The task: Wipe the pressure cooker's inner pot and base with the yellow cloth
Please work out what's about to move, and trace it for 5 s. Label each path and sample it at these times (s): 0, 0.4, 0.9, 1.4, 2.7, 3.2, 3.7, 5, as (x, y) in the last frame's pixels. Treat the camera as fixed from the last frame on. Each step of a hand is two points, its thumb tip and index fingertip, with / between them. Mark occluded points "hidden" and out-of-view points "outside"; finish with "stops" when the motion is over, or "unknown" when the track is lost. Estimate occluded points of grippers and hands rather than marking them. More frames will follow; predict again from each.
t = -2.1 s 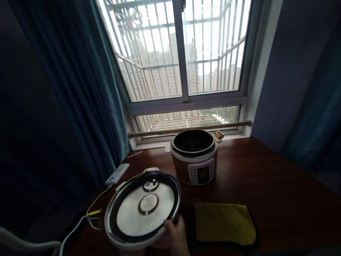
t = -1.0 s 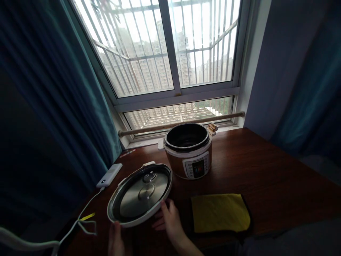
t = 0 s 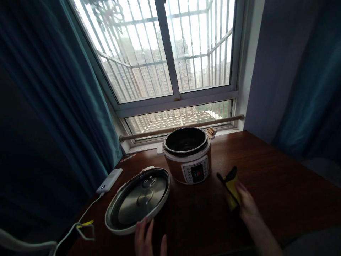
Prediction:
yellow cloth with black trim: (230, 189) (207, 118) (202, 133) (201, 131) (219, 117) (261, 159) (257, 207) (229, 187)
black-lined inner pot: (186, 142) (186, 142) (186, 140) (186, 140) (185, 124) (214, 169) (223, 226) (204, 202)
right hand: (234, 183)/(233, 180) (211, 118)/(211, 116) (203, 132)/(203, 129) (200, 129)/(204, 127) (207, 105)/(213, 102) (245, 140)/(250, 137) (248, 193)/(251, 189) (225, 180)/(228, 178)

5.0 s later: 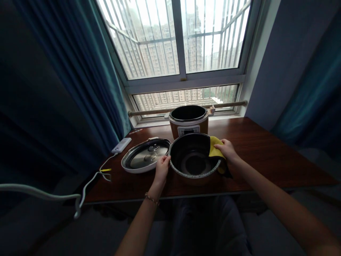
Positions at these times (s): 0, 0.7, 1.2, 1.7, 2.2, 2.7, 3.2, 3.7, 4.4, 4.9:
yellow cloth with black trim: (217, 150) (222, 156) (221, 154) (223, 153) (223, 174) (224, 156) (212, 147) (192, 144) (216, 150) (220, 169)
black-lined inner pot: (195, 157) (200, 163) (198, 162) (199, 160) (199, 159) (198, 160) (199, 161) stops
left hand: (172, 156)/(171, 161) (176, 159)/(175, 165) (185, 176)/(186, 166) (194, 181)/(199, 177) (194, 181)/(197, 179) (194, 182)/(197, 182) stops
right hand: (214, 146)/(218, 145) (219, 151)/(222, 150) (225, 158)/(222, 149) (230, 149)/(227, 152) (197, 181)/(199, 187) (214, 169)/(219, 176) (216, 148)/(211, 134) (193, 140)/(197, 138) (218, 148)/(213, 140) (218, 168)/(222, 174)

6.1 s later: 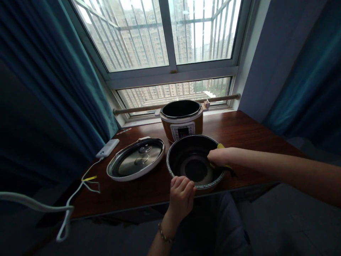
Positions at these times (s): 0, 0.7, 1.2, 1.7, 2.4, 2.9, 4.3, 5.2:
yellow cloth with black trim: (220, 151) (194, 136) (213, 140) (215, 162) (184, 178) (186, 193) (185, 146) (185, 147)
left hand: (192, 187)/(194, 189) (192, 187)/(195, 190) (192, 188)/(194, 191) (193, 189)/(196, 187) (169, 197)/(173, 185) (217, 188)/(217, 178) (177, 152)/(186, 145) (177, 149)/(183, 147)
right hand: (214, 166)/(214, 164) (188, 149)/(189, 151) (208, 159)/(208, 160) (200, 183)/(201, 187) (175, 202)/(168, 201) (223, 163)/(225, 156) (226, 165)/(223, 161) (227, 164)/(221, 158)

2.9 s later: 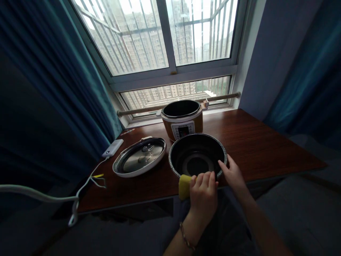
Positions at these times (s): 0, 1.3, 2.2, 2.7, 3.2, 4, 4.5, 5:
yellow cloth with black trim: (185, 186) (185, 144) (185, 145) (185, 144) (184, 142) (173, 148) (187, 185) (202, 187)
left hand: (214, 182)/(215, 173) (177, 149)/(186, 143) (177, 147)/(183, 144) unknown

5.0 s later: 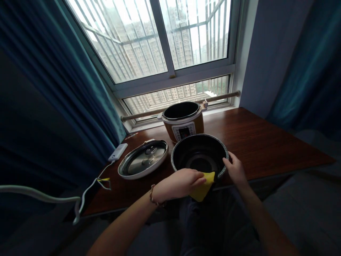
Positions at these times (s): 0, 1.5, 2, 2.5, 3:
yellow cloth with black trim: (202, 186) (214, 160) (195, 150) (200, 160) (206, 175)
left hand: (206, 180)/(205, 184) (175, 164)/(171, 154) stops
right hand: (223, 157)/(223, 151) (206, 153)/(207, 154) (192, 154)/(192, 156) unknown

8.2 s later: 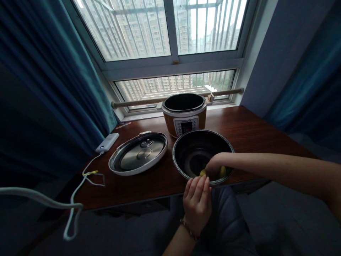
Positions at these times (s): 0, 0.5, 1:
yellow cloth with black trim: (213, 172) (202, 148) (213, 173)
right hand: (210, 183)/(211, 181) (206, 147)/(207, 150) (216, 174)/(216, 172)

